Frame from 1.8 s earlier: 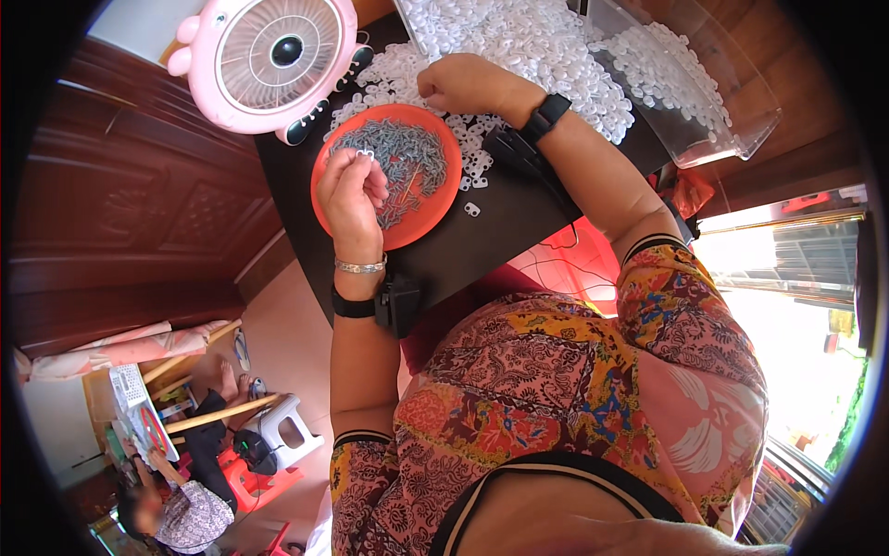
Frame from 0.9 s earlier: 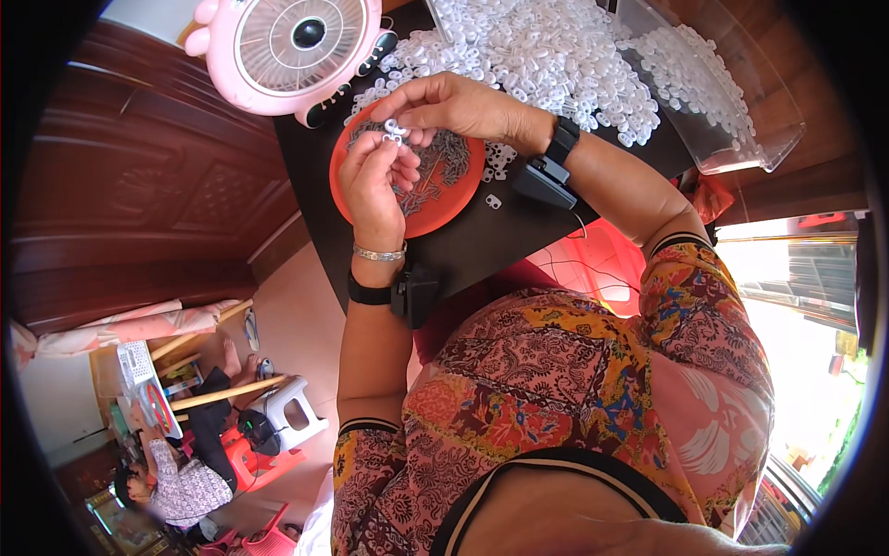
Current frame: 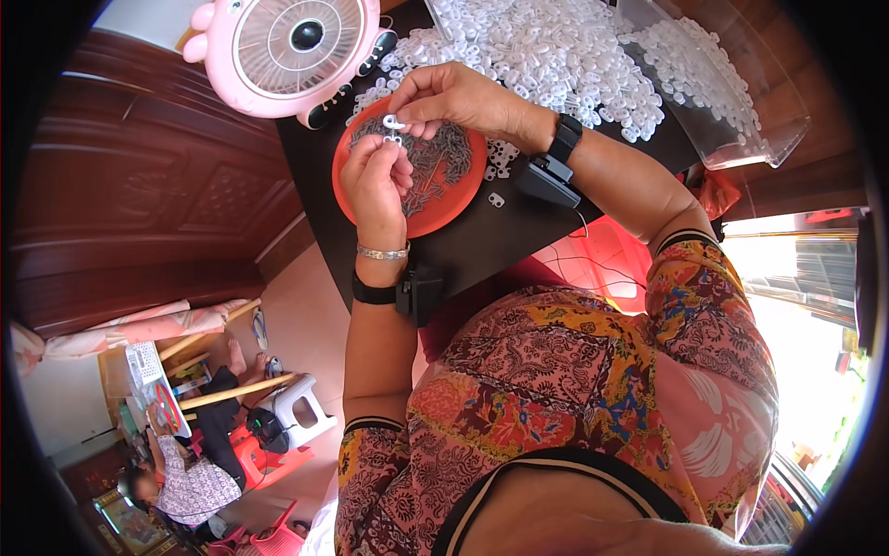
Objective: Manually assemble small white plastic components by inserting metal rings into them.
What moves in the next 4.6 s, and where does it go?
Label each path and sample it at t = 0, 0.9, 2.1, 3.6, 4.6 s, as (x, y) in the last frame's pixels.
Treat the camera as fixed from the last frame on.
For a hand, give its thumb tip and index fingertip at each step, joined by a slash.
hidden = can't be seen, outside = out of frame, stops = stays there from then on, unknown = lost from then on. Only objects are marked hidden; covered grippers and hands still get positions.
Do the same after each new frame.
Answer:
white plastic cap piece: (394, 122) (391, 135) (401, 140) hidden hidden
left hand: (388, 140)/(398, 147) (392, 143)/(401, 151) (382, 141)/(404, 146) (382, 135)/(401, 140) (404, 131)/(429, 136)
right hand: (401, 116)/(393, 115) (401, 141)/(392, 130) (404, 154)/(396, 142) (476, 73)/(477, 70) (436, 126)/(426, 119)

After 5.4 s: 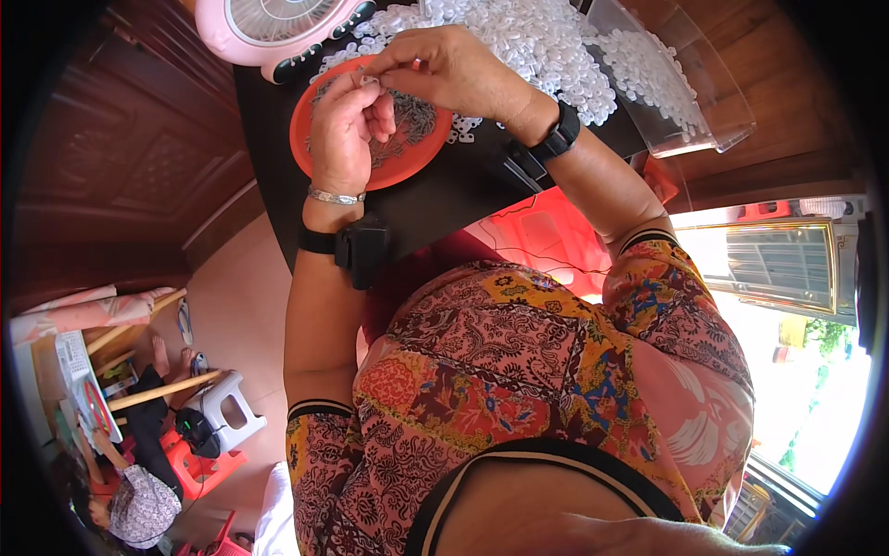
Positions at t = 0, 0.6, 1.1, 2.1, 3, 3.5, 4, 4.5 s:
white plastic base piece: (368, 81) (333, 86) (348, 87) (367, 88) stops
left hand: (365, 81)/(377, 91) (331, 87)/(340, 93) (347, 88)/(355, 96) (367, 88)/(373, 98) stops
right hand: (387, 82)/(374, 70) (379, 121)/(368, 114) (373, 85)/(373, 89) (363, 70)/(373, 85) (362, 68)/(374, 87) unknown

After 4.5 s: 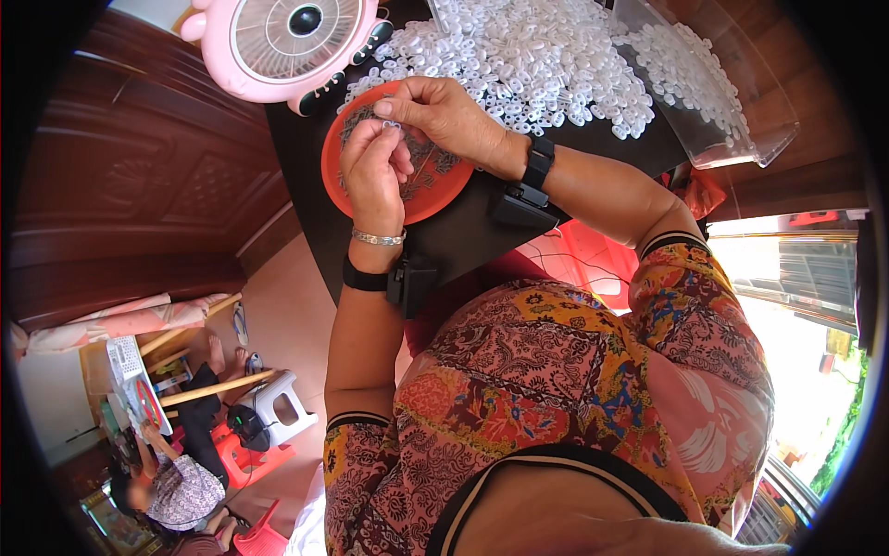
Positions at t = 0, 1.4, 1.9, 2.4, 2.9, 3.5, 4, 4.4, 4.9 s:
white plastic base piece: (392, 125) (382, 123) (376, 120) (366, 121) (369, 122) (382, 125) stops
small metal ring: (389, 121) hidden (377, 111) (366, 113) (369, 114) (381, 117) (383, 120) hidden hidden
white plastic cap piece: hidden hidden (395, 106) (387, 119) (383, 117) (383, 104) (382, 108) (381, 114) (379, 120)
left hand: (390, 126)/(399, 136) (381, 126)/(390, 133) (371, 124)/(384, 128) (360, 125)/(375, 127) (361, 125)/(377, 126) (375, 127)/(388, 129) (380, 130)/(389, 133) (381, 129)/(389, 132) (369, 127)/(385, 129)
right hand: (379, 106)/(393, 124) (460, 80)/(464, 76) (403, 100)/(393, 97) (394, 119)/(381, 115) (393, 115)/(390, 109) (394, 100)/(386, 95) (393, 105)/(382, 99) (392, 111)/(383, 105) (389, 139)/(382, 120)

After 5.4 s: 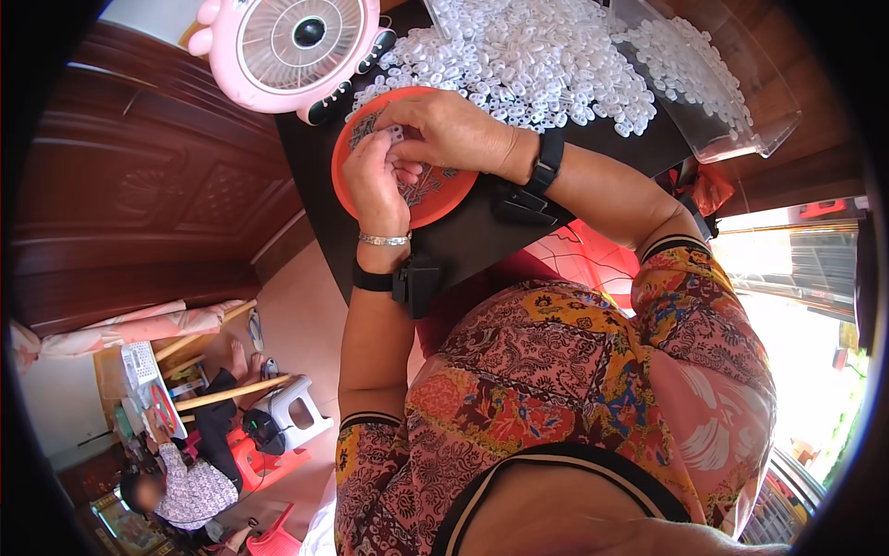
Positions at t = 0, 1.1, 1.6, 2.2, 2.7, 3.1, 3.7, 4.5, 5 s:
white plastic base piece: hidden hidden hidden hidden (411, 119) (396, 125) (373, 129) stops
left hand: (381, 132)/(400, 132) (366, 130)/(390, 134) (373, 127)/(396, 135) (396, 125)/(416, 133) (405, 124)/(419, 130) (401, 127)/(411, 132) (374, 130)/(383, 134) (368, 131)/(380, 135) (367, 130)/(380, 134)
right hand: (398, 150)/(385, 127) outside (502, 78)/(498, 69) (482, 64)/(484, 61) (410, 113)/(415, 112) (395, 119)/(403, 119) (422, 140)/(421, 131) (409, 141)/(412, 132) (408, 123)/(401, 115)

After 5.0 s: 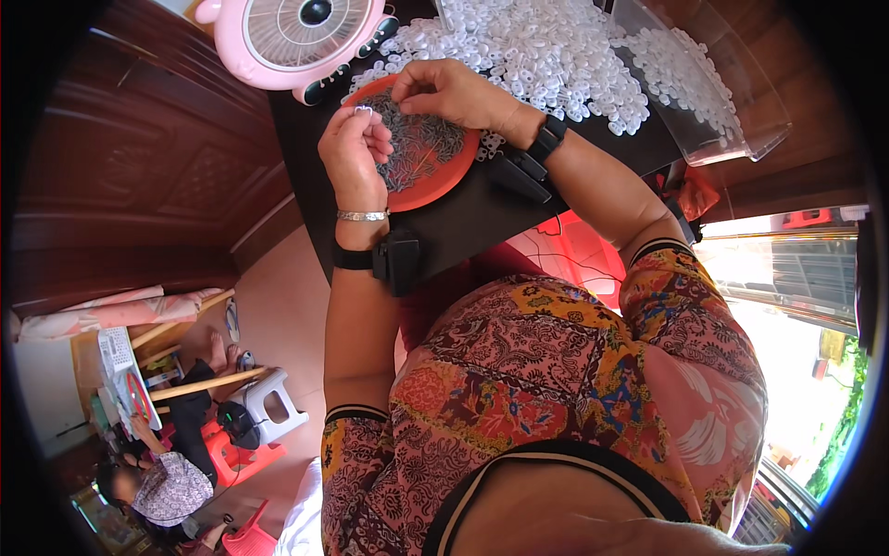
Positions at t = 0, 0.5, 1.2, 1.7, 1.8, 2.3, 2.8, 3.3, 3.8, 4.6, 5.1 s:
white plastic base piece: (364, 110) (391, 109) (389, 110) (375, 111) (377, 111) (396, 112) stops
left hand: (364, 111)/(377, 116) (388, 111)/(401, 118) (384, 113)/(397, 117) (372, 112)/(383, 116) (373, 112)/(384, 116) (395, 114)/(407, 122) (398, 113)/(408, 125) (398, 114)/(409, 125) (401, 118)/(410, 126) (391, 114)/(401, 124) (397, 117)/(409, 128)

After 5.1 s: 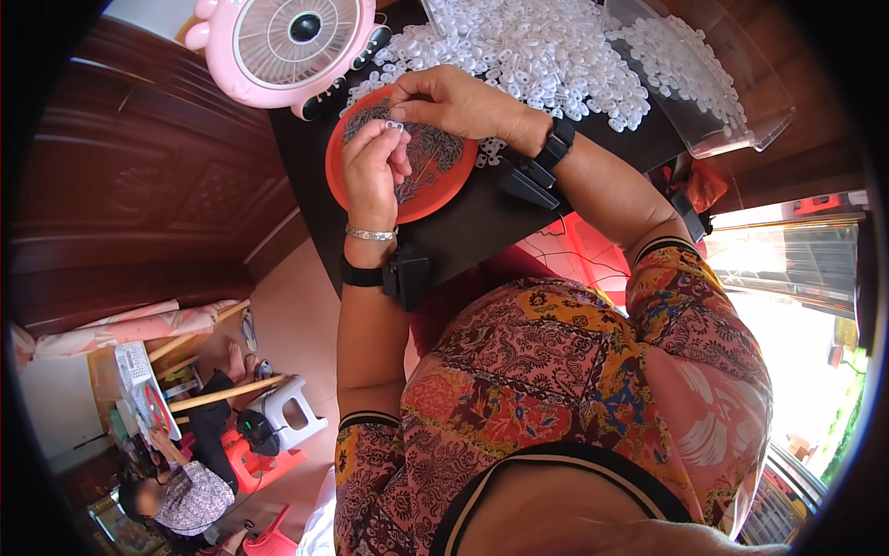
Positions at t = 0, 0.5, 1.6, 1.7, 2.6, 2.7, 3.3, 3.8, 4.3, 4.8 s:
white plastic base piece: (393, 125) (398, 128) (377, 124) (380, 123) (374, 123) (373, 122) (359, 119) (383, 125) (388, 127) (391, 126)
small metal ring: (390, 118) (395, 122) hidden hidden hidden hidden (361, 113) (383, 116) (388, 120) hidden
white plastic cap piece: hidden hidden (426, 66) (418, 76) (387, 125) (382, 125) (366, 124) (398, 110) stops
left hand: (393, 128)/(406, 138) (398, 126)/(408, 140) (372, 127)/(387, 134) (375, 126)/(390, 132) (367, 123)/(384, 131) (366, 124)/(384, 132) (346, 125)/(361, 132) (374, 125)/(391, 135) (384, 127)/(395, 136) (388, 128)/(397, 140)
right hand: (398, 118)/(396, 114) (400, 121)/(402, 116) (430, 66)/(427, 69) (424, 74)/(414, 74) (404, 131)/(382, 123) (400, 132)/(385, 127) (387, 129)/(382, 122) (395, 99)/(390, 102) stops

